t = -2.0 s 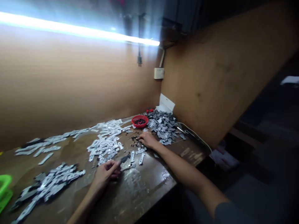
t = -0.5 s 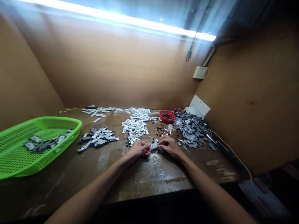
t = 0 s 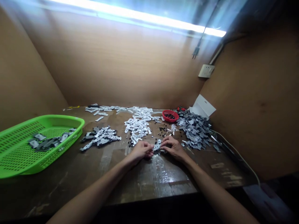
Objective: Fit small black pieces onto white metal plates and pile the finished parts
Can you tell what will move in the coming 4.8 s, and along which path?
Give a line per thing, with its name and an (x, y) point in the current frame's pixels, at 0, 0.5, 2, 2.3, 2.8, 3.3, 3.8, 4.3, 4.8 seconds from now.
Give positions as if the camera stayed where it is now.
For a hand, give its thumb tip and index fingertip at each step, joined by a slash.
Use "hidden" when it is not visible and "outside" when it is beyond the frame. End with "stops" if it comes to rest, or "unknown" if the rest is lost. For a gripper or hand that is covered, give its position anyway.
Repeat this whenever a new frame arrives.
right hand: (162, 148)/(162, 147) (169, 138)/(167, 137) (160, 139)/(159, 141) (168, 130)/(166, 130) (165, 132)/(163, 132) (164, 136)/(164, 135) (164, 135)/(163, 134) (158, 139)/(159, 139) (154, 149)/(153, 147)

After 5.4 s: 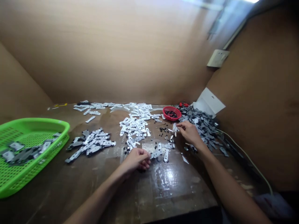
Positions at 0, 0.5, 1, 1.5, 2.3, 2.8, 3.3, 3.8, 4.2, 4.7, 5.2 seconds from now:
grey metal base plate: (155, 154) (152, 152) (153, 152) (153, 152) (152, 153) (152, 151) (152, 149) (151, 148) (103, 130) hidden hidden
white slotted metal plate: hidden hidden (170, 131) (154, 148) (152, 151) (151, 150) (152, 148) (151, 147) (102, 128) hidden hidden
left hand: (152, 156)/(150, 160) (149, 151)/(147, 155) (150, 153)/(148, 157) (151, 152)/(148, 156) (150, 152)/(148, 157) (150, 151)/(148, 156) (149, 149)/(148, 152) (148, 148)/(146, 151) (106, 134)/(106, 136) (116, 133)/(120, 131) (147, 146)/(148, 148)
right hand: (179, 128)/(176, 127) (163, 151)/(160, 151) (171, 134)/(168, 129) (161, 145)/(159, 144) (158, 147)/(157, 148) (158, 145)/(155, 145) (159, 145)/(158, 150) (159, 143)/(158, 146) (172, 154)/(167, 151) (176, 148)/(172, 144) (171, 144)/(169, 144)

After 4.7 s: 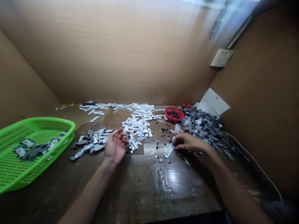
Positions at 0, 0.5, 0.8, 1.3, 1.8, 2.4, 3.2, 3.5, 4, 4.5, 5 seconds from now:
grey metal base plate: (172, 146) (168, 144) (162, 146) (156, 150) (156, 150) (155, 151) (157, 151) (156, 152) (156, 153) (156, 158) (156, 157)
left hand: (118, 132)/(122, 130) (148, 146)/(149, 148) (154, 151)/(153, 154) (154, 152)/(150, 155) (154, 152)/(151, 156) (154, 152)/(150, 156) (154, 153)/(151, 157) (154, 153)/(151, 157) (153, 154)/(151, 157) (152, 158)/(150, 161) (153, 157)/(151, 160)
right hand: (178, 148)/(174, 145) (172, 144)/(170, 145) (168, 142)/(167, 142) (167, 131)/(166, 131) (165, 116)/(168, 117) (168, 114)/(170, 120) (141, 125)/(139, 119) (141, 128)/(139, 123) (156, 136)/(154, 134) (165, 142)/(162, 141) (168, 145)/(167, 143)

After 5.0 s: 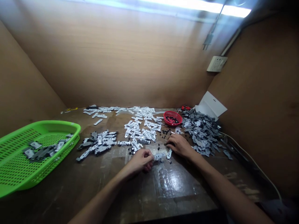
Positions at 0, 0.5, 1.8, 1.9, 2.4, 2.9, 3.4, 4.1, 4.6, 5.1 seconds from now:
grey metal base plate: (157, 157) (157, 153) (155, 152) (155, 152) (156, 152) (156, 152) (156, 153) (154, 153) stops
right hand: (168, 145)/(167, 144) (168, 144)/(165, 143) (162, 152)/(160, 151) (162, 152)/(160, 151) (171, 140)/(169, 140) (170, 144)/(169, 143) (170, 143)/(167, 141) (159, 153)/(158, 152) (156, 157)/(153, 154) (158, 156)/(154, 156)

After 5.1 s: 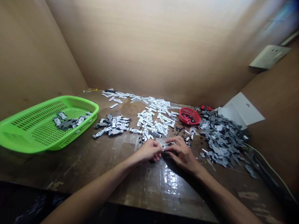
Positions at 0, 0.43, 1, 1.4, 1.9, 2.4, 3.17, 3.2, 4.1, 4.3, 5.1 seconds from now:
grey metal base plate: (165, 147) (167, 148) (168, 153) (169, 153) (169, 152) (169, 149) (168, 151) (168, 151) (169, 148) (169, 148) hidden
white slotted metal plate: hidden hidden hidden (165, 126) (174, 126) (181, 136) (169, 149) (169, 149) (169, 147) (169, 147) hidden
left hand: (163, 149)/(163, 152) (163, 150)/(162, 154) (163, 153)/(163, 157) (163, 153)/(163, 156) (164, 152)/(163, 155) (166, 150)/(164, 154) (166, 151)/(164, 154) (166, 151)/(164, 154) (165, 148)/(163, 151) (165, 148)/(164, 151) (144, 126)/(144, 128)
right hand: (170, 152)/(165, 151) (174, 143)/(170, 142) (159, 132)/(159, 131) (167, 128)/(166, 126) (177, 129)/(176, 129) (187, 139)/(184, 136) (176, 147)/(175, 147) (175, 147)/(175, 147) (177, 145)/(174, 148) (177, 145)/(175, 149) (182, 131)/(178, 128)

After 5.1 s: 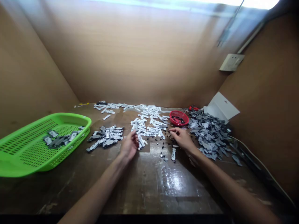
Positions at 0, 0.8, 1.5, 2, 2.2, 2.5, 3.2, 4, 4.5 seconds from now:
grey metal base plate: hidden (160, 141) (159, 152) (161, 153) stops
left hand: (137, 133)/(137, 134) (157, 146)/(155, 144) (155, 151)/(154, 154) (157, 152)/(156, 156) (157, 150)/(156, 155) (157, 149)/(156, 153) (158, 150)/(156, 155) stops
right hand: (171, 132)/(169, 130) (167, 140)/(163, 140) (157, 139)/(156, 137) (168, 141)/(165, 141) (168, 149)/(166, 148) (168, 150)/(166, 150) (175, 139)/(173, 139) (175, 139)/(173, 139) (173, 140)/(171, 139)

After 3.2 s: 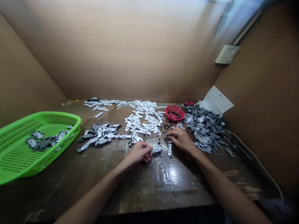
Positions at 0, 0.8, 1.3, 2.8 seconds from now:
right hand: (171, 135)/(168, 135) (170, 135)/(168, 135) (168, 137)/(166, 135) (164, 142)/(161, 141)

